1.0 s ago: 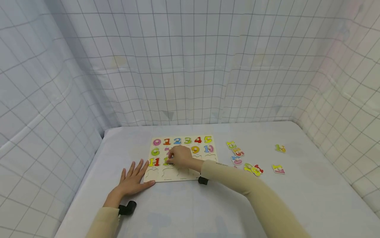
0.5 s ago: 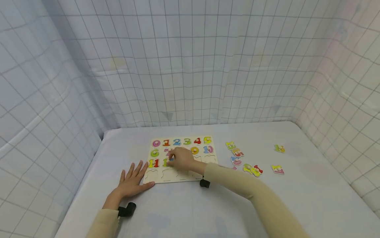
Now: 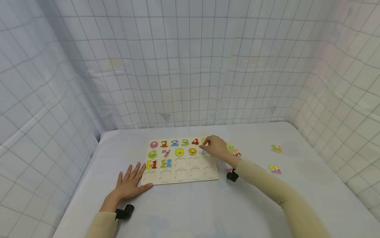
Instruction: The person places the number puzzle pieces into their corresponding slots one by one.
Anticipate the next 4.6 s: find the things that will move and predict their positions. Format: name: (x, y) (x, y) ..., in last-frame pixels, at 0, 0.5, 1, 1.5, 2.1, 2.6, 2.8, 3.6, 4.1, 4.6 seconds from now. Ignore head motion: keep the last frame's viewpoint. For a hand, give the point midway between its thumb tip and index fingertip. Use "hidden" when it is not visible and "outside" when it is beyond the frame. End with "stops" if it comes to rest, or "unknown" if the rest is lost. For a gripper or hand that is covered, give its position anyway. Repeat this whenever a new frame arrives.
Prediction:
yellow and green number 13 piece: (229, 146) (228, 147) (228, 146) (219, 142) (184, 152) (177, 160) (180, 162) stops
right hand: (195, 146) (221, 146) (223, 146) (212, 143) (177, 152) (171, 160) (173, 161) (174, 162) (183, 157) (212, 147)

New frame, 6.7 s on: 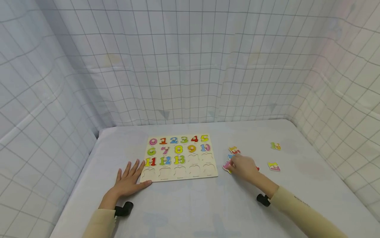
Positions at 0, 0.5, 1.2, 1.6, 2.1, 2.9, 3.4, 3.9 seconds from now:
pink and yellow number 14 piece: (228, 167) (203, 160) (193, 159) stops
orange and red number 15 piece: (235, 151) (235, 151) (235, 151) (235, 151) (235, 151) (234, 151) (234, 151) (223, 151)
right hand: (222, 168) (198, 160) (187, 158) (188, 159) (188, 158) (223, 150) (230, 152) (219, 151)

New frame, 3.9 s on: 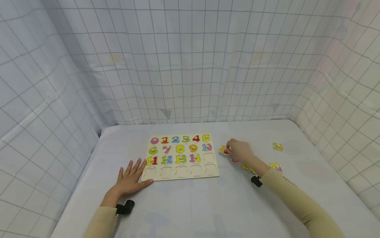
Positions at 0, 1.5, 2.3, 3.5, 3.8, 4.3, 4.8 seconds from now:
orange and red number 15 piece: (225, 151) (208, 157) stops
green and orange number 16 piece: (278, 147) (278, 147) hidden (277, 146) (263, 139) (209, 141) (165, 163)
right hand: (220, 151) (204, 158) (265, 139) (272, 146) (257, 140) (201, 140) (160, 162)

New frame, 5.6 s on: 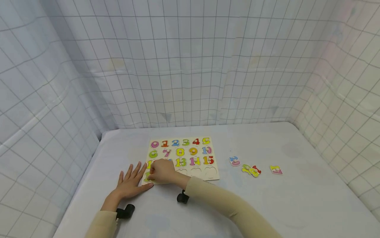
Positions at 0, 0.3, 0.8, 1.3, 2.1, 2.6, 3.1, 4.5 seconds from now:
yellow and pink number 17 piece: (276, 170) (276, 170) (276, 170) (276, 170) (275, 169) (276, 168) (251, 156) (165, 175)
right hand: (144, 177) (144, 177) (168, 167) (231, 150) (270, 169) (270, 170) (244, 157) (160, 175)

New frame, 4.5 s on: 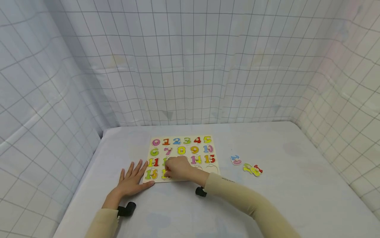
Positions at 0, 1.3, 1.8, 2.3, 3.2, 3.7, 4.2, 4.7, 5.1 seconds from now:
red and yellow number 18 piece: (256, 171) (256, 171) (257, 170) (257, 169) (261, 164) (260, 162) (255, 159) (202, 162) (184, 170)
right hand: (160, 174) (193, 160) (241, 164) (252, 171) (257, 165) (256, 163) (250, 160) (199, 161) (180, 169)

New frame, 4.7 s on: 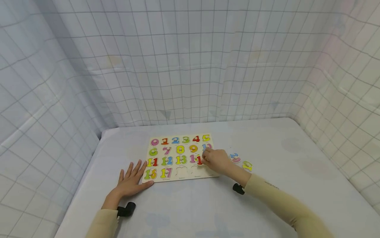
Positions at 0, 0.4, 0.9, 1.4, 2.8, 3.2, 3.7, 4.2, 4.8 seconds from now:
red and yellow number 18 piece: (201, 161) (183, 170) stops
yellow and green number 19 piece: (248, 165) (248, 165) (248, 165) (248, 165) (247, 165) (247, 165) (234, 159) (204, 167) (196, 170)
right hand: (198, 160) (179, 168) (177, 170) (187, 166) (241, 166) (242, 165) (227, 160) (198, 166) (190, 171)

